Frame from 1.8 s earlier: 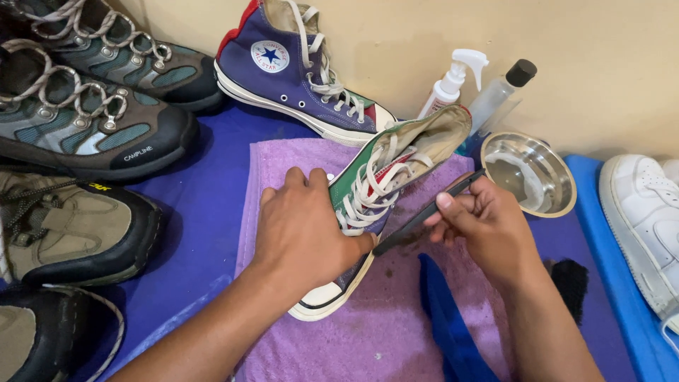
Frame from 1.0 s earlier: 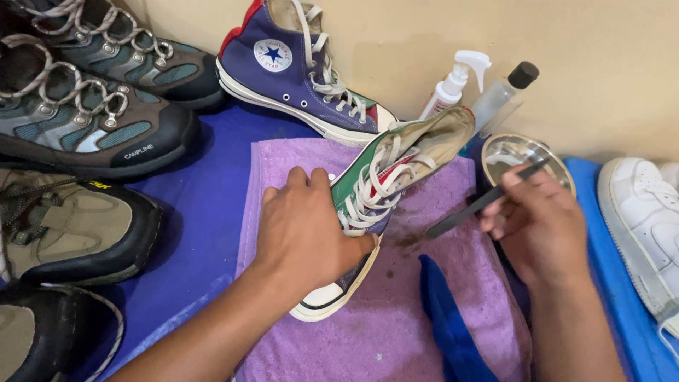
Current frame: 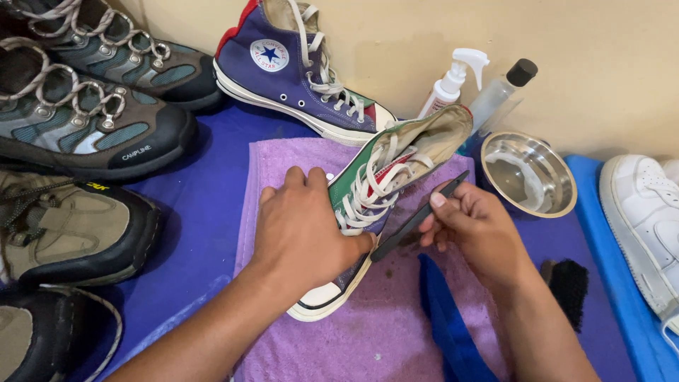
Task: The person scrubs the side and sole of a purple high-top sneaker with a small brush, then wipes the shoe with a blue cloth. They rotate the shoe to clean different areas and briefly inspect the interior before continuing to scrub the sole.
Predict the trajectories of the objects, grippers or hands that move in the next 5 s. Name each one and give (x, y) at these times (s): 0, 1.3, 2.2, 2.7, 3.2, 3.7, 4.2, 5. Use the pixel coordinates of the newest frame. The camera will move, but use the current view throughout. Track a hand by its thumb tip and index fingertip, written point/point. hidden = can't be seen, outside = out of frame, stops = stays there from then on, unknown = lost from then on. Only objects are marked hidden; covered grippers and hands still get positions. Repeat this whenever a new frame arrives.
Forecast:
right hand: (432, 196)/(432, 217) (434, 194)/(436, 208) (425, 199)/(426, 216) (440, 190)/(447, 205) (437, 191)/(440, 203) (424, 199)/(418, 208) (424, 196)/(422, 207) (421, 201)/(418, 212)

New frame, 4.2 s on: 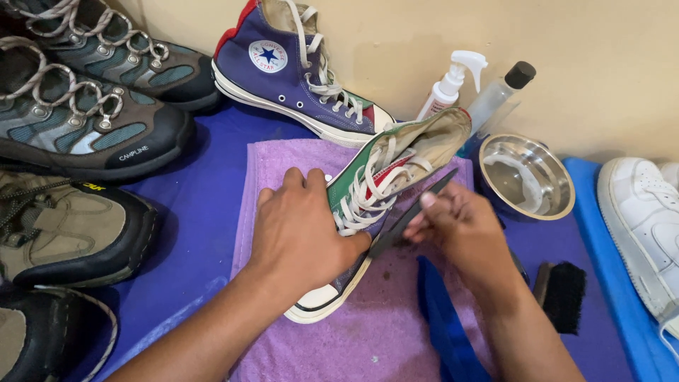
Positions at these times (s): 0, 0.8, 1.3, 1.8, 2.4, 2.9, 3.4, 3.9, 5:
thin black toothbrush: (413, 213) (408, 216) (419, 207) (424, 203) (426, 200) (415, 210) (403, 220) (414, 209) (412, 207)
right hand: (422, 197)/(419, 208) (419, 202)/(415, 213) (430, 193)/(426, 198) (439, 190)/(438, 198) (437, 186)/(437, 196) (426, 197)/(414, 192) (415, 204)/(406, 206) (424, 194)/(419, 198) (424, 195)/(415, 183)

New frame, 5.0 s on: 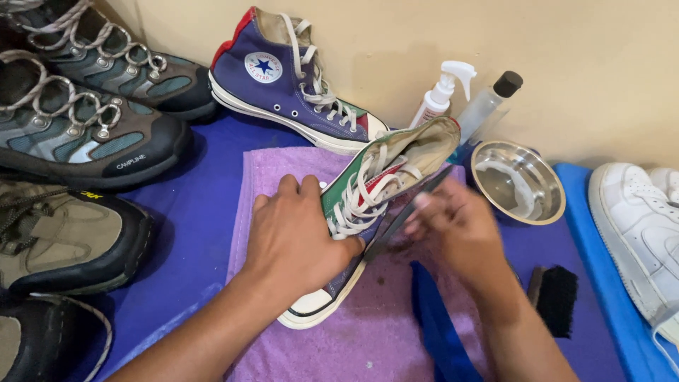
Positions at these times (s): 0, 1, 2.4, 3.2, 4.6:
thin black toothbrush: (406, 213) (369, 380) stops
blue cloth: (440, 327) (445, 337) (409, 332) (462, 354) (455, 363)
right hand: (417, 201)/(409, 189) (421, 279)/(417, 278) (382, 241)/(392, 240) (373, 282)/(366, 286) (324, 329)/(321, 332)

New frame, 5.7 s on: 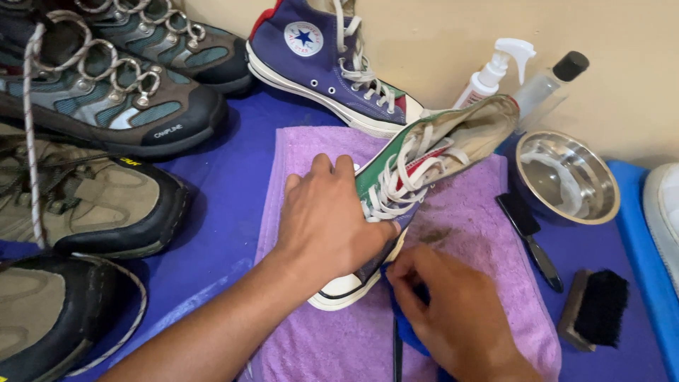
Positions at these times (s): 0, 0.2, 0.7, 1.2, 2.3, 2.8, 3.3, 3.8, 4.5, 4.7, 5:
purple and green high-top sneaker: (404, 188) (404, 187) (418, 170) (436, 201) (426, 146) (420, 141) (408, 136) (398, 130) (391, 117) (393, 119) (399, 122)
blue cloth: (414, 324) (417, 331) (436, 330) stops
left hand: (395, 225)/(350, 178) (395, 223)/(351, 178) (408, 216)/(403, 153) (397, 234)/(420, 219) (248, 101)/(308, 121) (367, 167)/(352, 127) (363, 166)/(341, 117) (356, 159)/(337, 114) (344, 144)/(319, 108) (351, 146)/(320, 110) (358, 150)/(346, 118)
right hand: (397, 282)/(398, 279) (405, 293)/(396, 277) (479, 214)/(477, 204) (489, 227)/(476, 186) (554, 205)/(495, 175) (520, 229)/(488, 177) (491, 215)/(476, 173) (471, 210)/(491, 171) (500, 201)/(500, 190) (517, 203)/(485, 217) (511, 205)/(484, 216)

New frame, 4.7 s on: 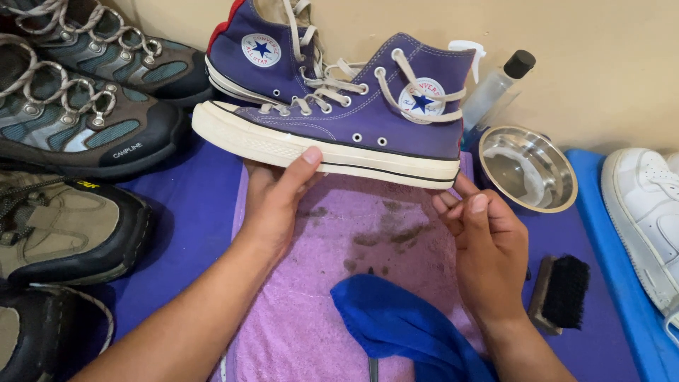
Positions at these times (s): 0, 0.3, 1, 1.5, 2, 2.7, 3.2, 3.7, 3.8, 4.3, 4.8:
purple and green high-top sneaker: (355, 124) (361, 127) (353, 131) (367, 145) (368, 149) (375, 150) stops
thin black toothbrush: (373, 369) (373, 369) (373, 369) (373, 369) (373, 369) (373, 369) (373, 369) (418, 287) (426, 272) (463, 202) (418, 189)
blue cloth: (405, 326) (405, 326) (405, 326) (405, 326) (405, 326) (405, 326) (405, 326) (365, 305) (368, 301) (408, 326) (408, 326)
left hand: (315, 154)/(284, 119) (322, 157)/(311, 125) (317, 158)/(272, 125) (326, 162)/(272, 123) (300, 141)/(267, 136) (302, 144)/(263, 144) (302, 144)/(272, 143) stops
right hand: (479, 199)/(451, 214) (473, 201)/(449, 213) (445, 204)/(457, 194) (451, 205)/(453, 160) (450, 201)/(463, 175) (457, 195)/(468, 174) (451, 223)/(436, 232) (356, 367)/(362, 374) (358, 364)/(363, 378) (460, 216)/(471, 200) (435, 221)/(425, 182)

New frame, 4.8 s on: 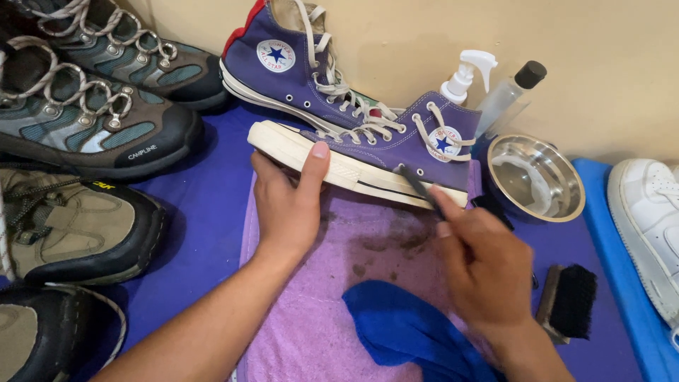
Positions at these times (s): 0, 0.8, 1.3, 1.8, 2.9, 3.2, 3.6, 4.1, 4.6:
thin black toothbrush: (426, 195) (438, 210) (434, 218) (433, 216) (442, 208) (442, 206) (434, 212) (434, 212) (424, 218)
right hand: (445, 228)/(435, 188) (453, 220)/(456, 216) (444, 228)/(447, 232) (445, 224)/(448, 231) (453, 219)/(457, 222) (457, 216)/(458, 218) (446, 218)/(451, 218) (447, 219)/(453, 217) (438, 221)/(442, 223)

